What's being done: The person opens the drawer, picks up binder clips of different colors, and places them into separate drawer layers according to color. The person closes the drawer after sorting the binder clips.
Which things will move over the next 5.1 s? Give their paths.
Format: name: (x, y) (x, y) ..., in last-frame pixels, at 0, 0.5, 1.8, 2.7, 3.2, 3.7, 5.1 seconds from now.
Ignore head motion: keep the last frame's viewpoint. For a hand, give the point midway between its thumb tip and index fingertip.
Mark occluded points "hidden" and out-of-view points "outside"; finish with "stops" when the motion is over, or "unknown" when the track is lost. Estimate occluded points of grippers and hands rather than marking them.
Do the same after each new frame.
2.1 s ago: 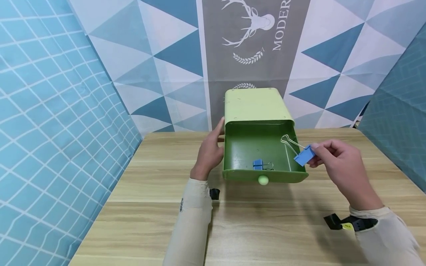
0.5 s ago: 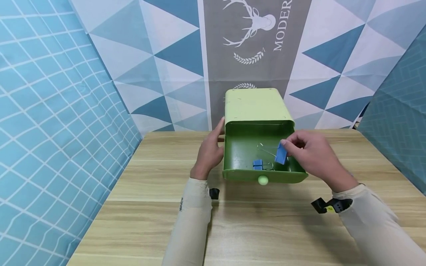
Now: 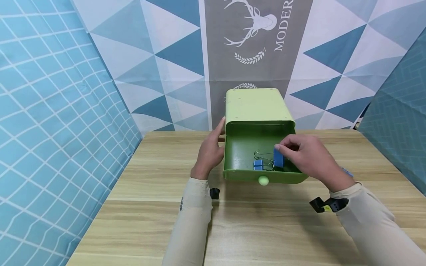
blue binder clip: (277, 158) (275, 161) (282, 167) stops
right hand: (274, 151) (276, 149) (303, 145) (320, 162) (324, 170) (334, 178) (343, 172)

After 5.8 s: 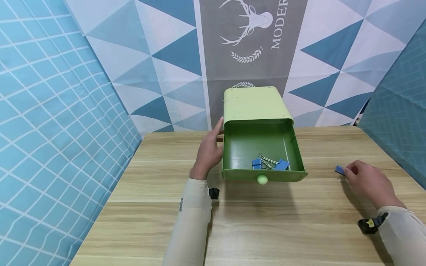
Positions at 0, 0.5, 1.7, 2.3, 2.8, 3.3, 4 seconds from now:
blue binder clip: (341, 171) (341, 171) (327, 170) (326, 164) (324, 160) (318, 153) (287, 142)
right hand: (349, 174) (350, 173) (337, 164) (336, 158) (337, 155) (328, 147) (299, 133)

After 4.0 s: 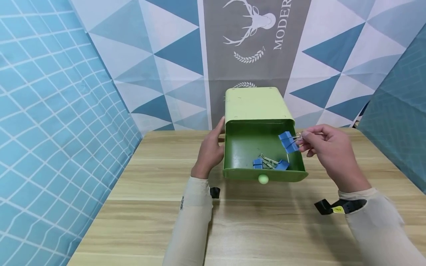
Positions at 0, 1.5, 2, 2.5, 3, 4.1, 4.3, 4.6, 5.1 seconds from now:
blue binder clip: (289, 142) (252, 156) (252, 156) (252, 156) (252, 156) (252, 156) (252, 156) (252, 156) hidden
green plastic drawer with round knob: (263, 152) (263, 152) (263, 152) (263, 152) (262, 153) (264, 146) (264, 142) (262, 137) (260, 131)
right hand: (300, 133) (278, 146) (282, 165) (273, 183) (259, 191) (261, 176) (260, 167) (257, 155) (254, 141)

